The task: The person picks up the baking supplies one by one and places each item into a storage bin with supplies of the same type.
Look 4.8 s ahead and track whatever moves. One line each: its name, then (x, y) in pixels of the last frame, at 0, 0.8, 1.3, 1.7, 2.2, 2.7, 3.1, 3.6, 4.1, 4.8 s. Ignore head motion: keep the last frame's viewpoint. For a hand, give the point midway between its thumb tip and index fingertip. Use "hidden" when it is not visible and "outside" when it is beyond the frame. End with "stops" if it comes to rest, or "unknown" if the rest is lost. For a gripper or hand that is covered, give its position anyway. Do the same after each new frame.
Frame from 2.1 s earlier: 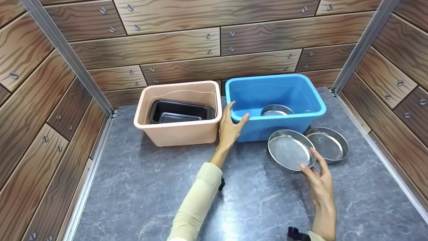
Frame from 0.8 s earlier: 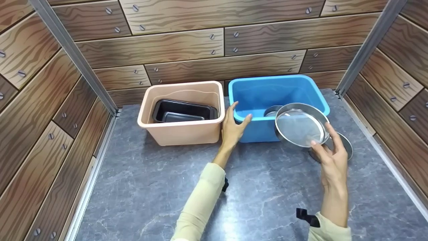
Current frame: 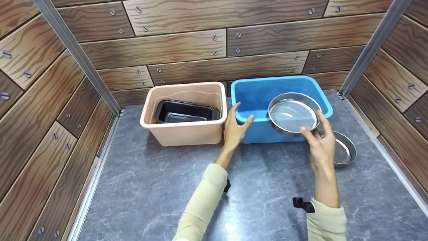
round metal sieve: (294, 114) (284, 104) (283, 101) (281, 99) (280, 99) (279, 101) (278, 102) (280, 101) (279, 109) (284, 110)
right hand: (313, 122) (301, 112) (299, 107) (297, 104) (295, 102) (293, 101) (292, 101) (292, 102) (294, 103) (295, 107)

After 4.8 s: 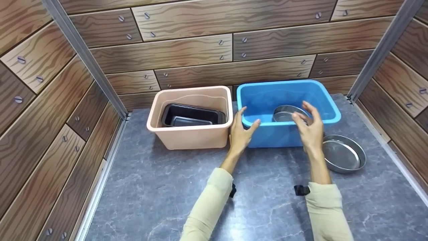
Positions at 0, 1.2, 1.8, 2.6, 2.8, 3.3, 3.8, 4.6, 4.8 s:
right hand: (302, 112) (308, 128) (314, 137) (330, 152) (336, 155) (346, 159) (353, 162) stops

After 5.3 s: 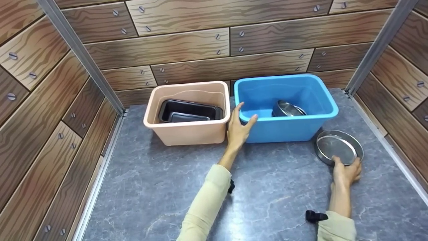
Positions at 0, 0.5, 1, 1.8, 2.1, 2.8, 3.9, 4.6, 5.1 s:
round metal sieve: (339, 148) (340, 148) (343, 151) (343, 148) (343, 146) (344, 141) (353, 137) (355, 133) (354, 129)
right hand: (350, 159) (352, 158) (356, 159) (357, 158) (358, 156) (359, 154) (368, 153) (371, 148) (370, 143)

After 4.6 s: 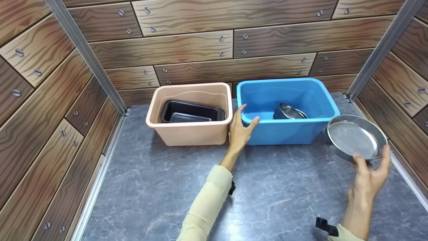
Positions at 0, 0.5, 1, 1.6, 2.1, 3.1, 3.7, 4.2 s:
round metal sieve: (356, 137) (355, 133) (335, 125) (318, 116) (308, 110) (304, 103) stops
right hand: (372, 152) (371, 148) (351, 140) (335, 130) (320, 122) (314, 112) (312, 108) (312, 107)

